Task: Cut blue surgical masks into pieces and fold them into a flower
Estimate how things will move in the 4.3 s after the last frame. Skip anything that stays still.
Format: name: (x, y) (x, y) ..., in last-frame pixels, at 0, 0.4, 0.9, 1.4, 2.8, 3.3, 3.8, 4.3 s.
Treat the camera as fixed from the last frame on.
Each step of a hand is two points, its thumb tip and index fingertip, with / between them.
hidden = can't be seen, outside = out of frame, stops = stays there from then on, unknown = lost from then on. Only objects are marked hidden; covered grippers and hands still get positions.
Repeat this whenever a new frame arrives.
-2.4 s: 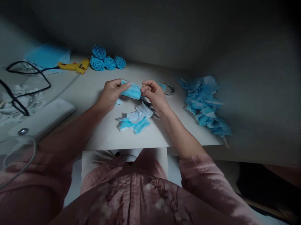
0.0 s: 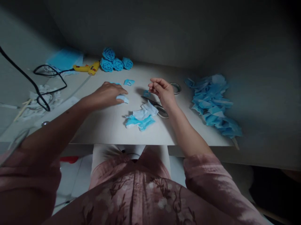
square blue mask piece: (122, 98) (128, 88) (139, 89) (133, 91) (133, 88) (135, 88) (132, 87) (132, 87)
left hand: (124, 101)/(128, 96) (129, 82)/(128, 85) (135, 86)/(138, 84) (130, 88)/(129, 81) (134, 94)/(133, 81) (134, 93)/(134, 79) stops
right hand: (152, 82)/(151, 81) (150, 77)/(148, 74) (138, 86)/(140, 74) (146, 83)/(145, 78) (136, 92)/(141, 96) (137, 93)/(141, 97) (136, 92)/(138, 97) (138, 94)/(139, 97)

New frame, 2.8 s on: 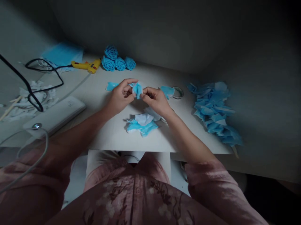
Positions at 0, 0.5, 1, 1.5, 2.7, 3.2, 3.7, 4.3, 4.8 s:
square blue mask piece: (137, 91) (139, 91) (137, 90) (137, 90) (139, 93) (139, 100) (140, 102) (140, 96) (137, 87)
left hand: (136, 96)/(137, 83) (137, 96)/(138, 81) (138, 100)/(138, 82) (137, 98)/(137, 80) (138, 99)/(137, 79) (136, 99)/(136, 78) (139, 100)/(140, 80) (134, 92)/(132, 73) (126, 84)/(121, 70)
right hand: (140, 95)/(144, 99) (141, 96)/(145, 100) (140, 95)/(141, 101) (141, 97)/(142, 100) (141, 98)/(142, 101) (142, 97)/(144, 100) (140, 93)/(143, 100) (144, 91)/(146, 96) (152, 84)/(149, 83)

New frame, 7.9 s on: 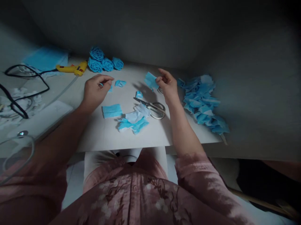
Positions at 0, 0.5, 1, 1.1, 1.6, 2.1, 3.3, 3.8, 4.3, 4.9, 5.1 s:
square blue mask piece: (112, 111) (112, 111) (114, 105) (115, 98) (113, 102) stops
blue mask piece with white seam: (151, 81) (139, 86) (139, 87) (139, 87) (130, 95) (124, 88) (125, 87) (126, 89) (128, 87) (132, 88) (132, 87)
left hand: (111, 81)/(114, 81) (115, 101)/(115, 101) (112, 98)/(113, 101) (111, 91)/(114, 93) (125, 86)/(128, 88) (122, 85)/(121, 89) (123, 85)/(121, 90) (125, 86)/(123, 91) (126, 96)/(126, 85) (122, 91)/(121, 83) (121, 83)/(123, 91)
right hand: (155, 76)/(156, 70) (144, 81)/(144, 73) (143, 82)/(142, 74) (143, 82)/(142, 75) (134, 90)/(133, 80) (134, 88)/(131, 76) (133, 90)/(136, 74) (134, 89)/(135, 76) (135, 88)/(136, 76) (137, 86)/(139, 71) (136, 89)/(136, 70)

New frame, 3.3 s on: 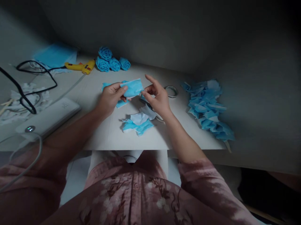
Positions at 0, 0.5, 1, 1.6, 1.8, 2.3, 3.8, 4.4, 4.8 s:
blue mask piece with white seam: (132, 88) (134, 90) (135, 88) (139, 89) (139, 89) (129, 93) (136, 97) (134, 91) (152, 79)
left hand: (131, 86)/(128, 91) (132, 88)/(130, 92) (133, 97)/(133, 86) (128, 92)/(128, 84) (128, 84)/(130, 92) (128, 86)/(130, 84) (134, 96)/(131, 78) (128, 91)/(126, 76) (123, 86)/(118, 73)
right hand: (140, 91)/(143, 75) (141, 91)/(142, 78) (142, 89)/(143, 78) (144, 88)/(146, 73) (143, 91)/(144, 72) (138, 98)/(127, 87) (138, 91)/(139, 78) (138, 89)/(139, 78) (156, 79)/(159, 71)

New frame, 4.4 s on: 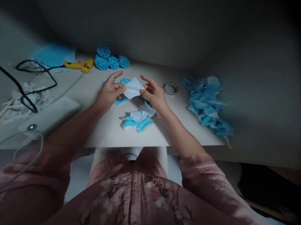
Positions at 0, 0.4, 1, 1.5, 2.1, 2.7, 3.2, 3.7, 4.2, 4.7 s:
blue mask piece with white seam: (133, 88) (151, 76) (151, 90) stops
white-backed blue mask square: (148, 110) (148, 110) (148, 110) (147, 99) (148, 104) (156, 86) (156, 71) (147, 83) (129, 89) (135, 97)
curled blue and white mask piece: (138, 116) (138, 116) (138, 116) (143, 111) (145, 113) (147, 100) (135, 96) (139, 117) stops
left hand: (127, 89)/(124, 74) (122, 84)/(117, 71) (124, 83)/(122, 74) (140, 119)/(140, 120) unknown
right hand: (137, 86)/(138, 76) (155, 77)/(158, 68) (150, 86)/(149, 86) (149, 97)/(150, 101) (148, 102)/(148, 99) (161, 80)/(163, 87) (158, 65)/(158, 75) (151, 80)/(151, 84) (136, 95)/(130, 94) (139, 91)/(137, 84)

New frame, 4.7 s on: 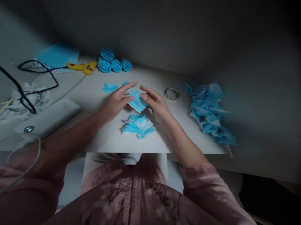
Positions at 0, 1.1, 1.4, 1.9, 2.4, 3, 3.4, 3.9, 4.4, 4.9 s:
white-backed blue mask square: (137, 101) (137, 101) (138, 101) (134, 101) (133, 103) (133, 103) (133, 101) (129, 96) (138, 105) (166, 102)
left hand: (136, 97)/(137, 83) (137, 99)/(135, 80) (135, 97)/(133, 81) (132, 97)/(130, 76) (133, 100)/(133, 79) (134, 99)/(133, 79) (132, 97)/(129, 76) (126, 91)/(121, 73) (134, 100)/(131, 74) (130, 94)/(125, 72)
right hand: (142, 96)/(139, 88) (140, 101)/(138, 89) (141, 99)/(141, 87) (143, 95)/(142, 89) (137, 101)/(138, 104) (140, 100)/(140, 104) (140, 99)/(142, 102) (156, 84)/(151, 89) (142, 94)/(139, 85) (167, 95)/(173, 84)

